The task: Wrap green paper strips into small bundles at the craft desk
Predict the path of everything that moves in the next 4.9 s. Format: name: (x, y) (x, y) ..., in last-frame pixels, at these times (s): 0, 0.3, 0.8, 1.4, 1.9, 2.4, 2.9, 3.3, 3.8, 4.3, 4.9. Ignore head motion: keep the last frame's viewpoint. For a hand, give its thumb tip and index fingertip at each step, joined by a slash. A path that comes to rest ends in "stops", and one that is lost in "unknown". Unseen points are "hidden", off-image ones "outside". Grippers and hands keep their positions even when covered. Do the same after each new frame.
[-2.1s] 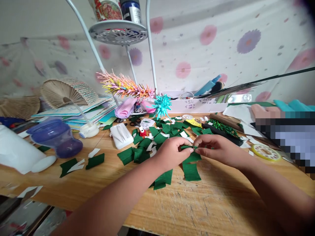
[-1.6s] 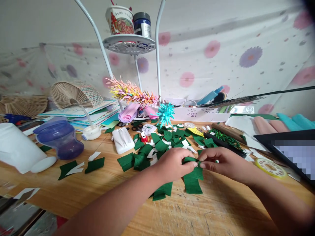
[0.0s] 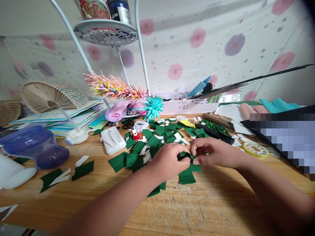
green crepe paper piece: (190, 161) (188, 158) (190, 154) (188, 154) (185, 147) (183, 146) (187, 148) (192, 147) (192, 152) (185, 150) (186, 145)
left hand: (187, 158)/(192, 160) (184, 155)/(187, 156) (191, 156)/(190, 157) (188, 154)/(188, 156) (184, 147)/(182, 148) (182, 148)/(177, 153) (184, 149)/(182, 155) (188, 146)/(191, 155) (187, 155)/(189, 165) (184, 148)/(184, 147) (183, 145)/(183, 142)
right hand: (195, 164)/(197, 160) (191, 159)/(192, 157) (194, 156)/(197, 154) (193, 158)/(194, 155) (189, 146)/(188, 149) (188, 149)/(189, 150) (187, 153)/(195, 154) (187, 152)/(197, 152) (184, 165)/(189, 147) (187, 150)/(182, 141) (185, 149)/(187, 144)

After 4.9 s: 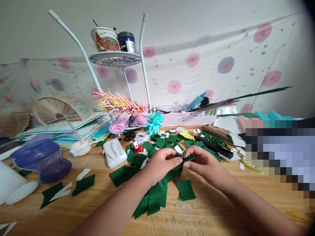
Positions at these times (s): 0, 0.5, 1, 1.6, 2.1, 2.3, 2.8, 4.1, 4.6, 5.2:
green crepe paper piece: (186, 160) (187, 155) (179, 158) (184, 162) (179, 163) (180, 161) (181, 163) (177, 161) (178, 162) (177, 159)
left hand: (183, 159)/(183, 157) (180, 161)/(186, 159) (177, 158)/(179, 159) (180, 164)/(183, 164) (183, 172)/(183, 156) (182, 165)/(184, 159) (179, 165)/(180, 163) (177, 164)/(175, 168) (179, 166)/(175, 173) (180, 162)/(180, 161)
right hand: (184, 164)/(186, 158) (183, 157)/(189, 157) (184, 162)/(181, 155) (188, 163)/(191, 167) (183, 165)/(186, 171) (186, 165)/(182, 167) (181, 158)/(188, 169) (187, 162)/(183, 161) (182, 162)/(188, 174) (183, 164)/(180, 160)

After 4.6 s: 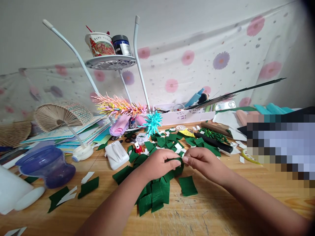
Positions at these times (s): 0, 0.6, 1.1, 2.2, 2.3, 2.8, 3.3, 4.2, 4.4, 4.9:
left hand: (179, 163)/(176, 171) (180, 159)/(181, 159) (179, 161)/(180, 156) (180, 158)/(176, 164) (178, 156)/(173, 163) (176, 159)/(178, 160) (178, 158)/(177, 162) (178, 162)/(175, 168) (180, 161)/(180, 164) (178, 160)/(178, 163)
right hand: (182, 160)/(188, 171) (183, 162)/(180, 158) (184, 159)/(182, 158) (184, 160)/(181, 159) (183, 163)/(180, 160) (184, 159)/(181, 159) (183, 163)/(181, 156) (184, 162)/(183, 160) stops

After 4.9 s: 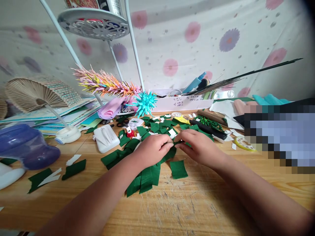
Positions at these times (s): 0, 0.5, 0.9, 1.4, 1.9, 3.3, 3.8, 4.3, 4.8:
green crepe paper piece: (175, 143) (174, 143) (175, 142) (175, 139) (175, 143) (174, 139) stops
left hand: (170, 145)/(170, 148) (170, 143)/(170, 147) (171, 143)/(172, 148) (171, 142)/(169, 149) (172, 145)/(172, 150) (166, 137)/(166, 146) (170, 141)/(171, 143) (167, 132)/(164, 143) (169, 137)/(167, 140)
right hand: (178, 145)/(177, 143) (176, 145)/(173, 138) (176, 145)/(179, 147) (181, 140)/(178, 140) (180, 145)/(178, 146) (180, 138)/(184, 142) (177, 135)/(184, 148) (180, 135)/(186, 144) (178, 137)/(183, 146)

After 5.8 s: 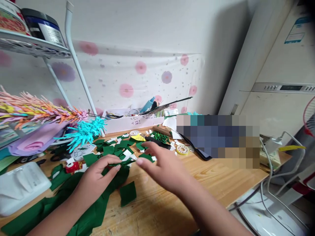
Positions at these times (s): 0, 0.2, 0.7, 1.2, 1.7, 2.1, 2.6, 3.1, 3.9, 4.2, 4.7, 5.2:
green crepe paper piece: (118, 165) (107, 165) (115, 163) (114, 164) (118, 164) (115, 163) (113, 166) (113, 164) (111, 174) (108, 173) (108, 173) hidden
small white paper scrap: hidden hidden hidden hidden hidden hidden hidden (128, 160) (132, 156) (143, 145) (139, 149) (135, 153)
left hand: (121, 168)/(122, 163) (114, 165)/(116, 161) (112, 159)/(113, 165) (116, 165)/(120, 162) (118, 166)/(120, 167) (115, 161)/(118, 162) (114, 161)/(115, 163) (112, 161)/(114, 164) (118, 170)/(124, 163) (108, 160)/(111, 156) (107, 159)/(110, 151) (108, 159)/(112, 148)
right hand: (142, 158)/(145, 144) (111, 171)/(112, 158) (123, 162)/(122, 159) (122, 160)/(120, 161) (117, 171)/(120, 164) (125, 161)/(128, 147) (124, 162)/(125, 160) (126, 161)/(130, 157) (130, 156)/(133, 160) (142, 144)/(150, 155) (134, 159)/(130, 162) (124, 151)/(125, 151)

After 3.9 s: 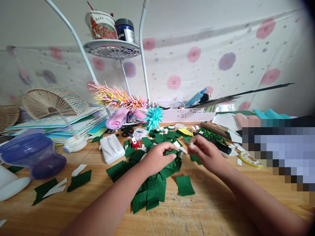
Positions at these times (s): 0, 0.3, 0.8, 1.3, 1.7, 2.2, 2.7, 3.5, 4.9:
small white paper scrap: (191, 146) (203, 137) (196, 141) (190, 144) (185, 146) (182, 150) (182, 147) (182, 158) (185, 156)
left hand: (175, 155)/(180, 151) (166, 144)/(168, 140) (163, 142)/(165, 136) (164, 143)/(167, 134) (169, 147)/(171, 137) (180, 154)/(179, 153) (179, 150)/(179, 156) (185, 172)/(182, 165) (185, 156)/(184, 158)
right hand: (189, 146)/(191, 150) (203, 136)/(211, 150) (185, 149)/(180, 151) (177, 139)/(177, 139) (188, 146)/(181, 147) (184, 150)/(181, 153) (187, 150)/(190, 149) (183, 160)/(182, 158) (184, 163)/(186, 157)

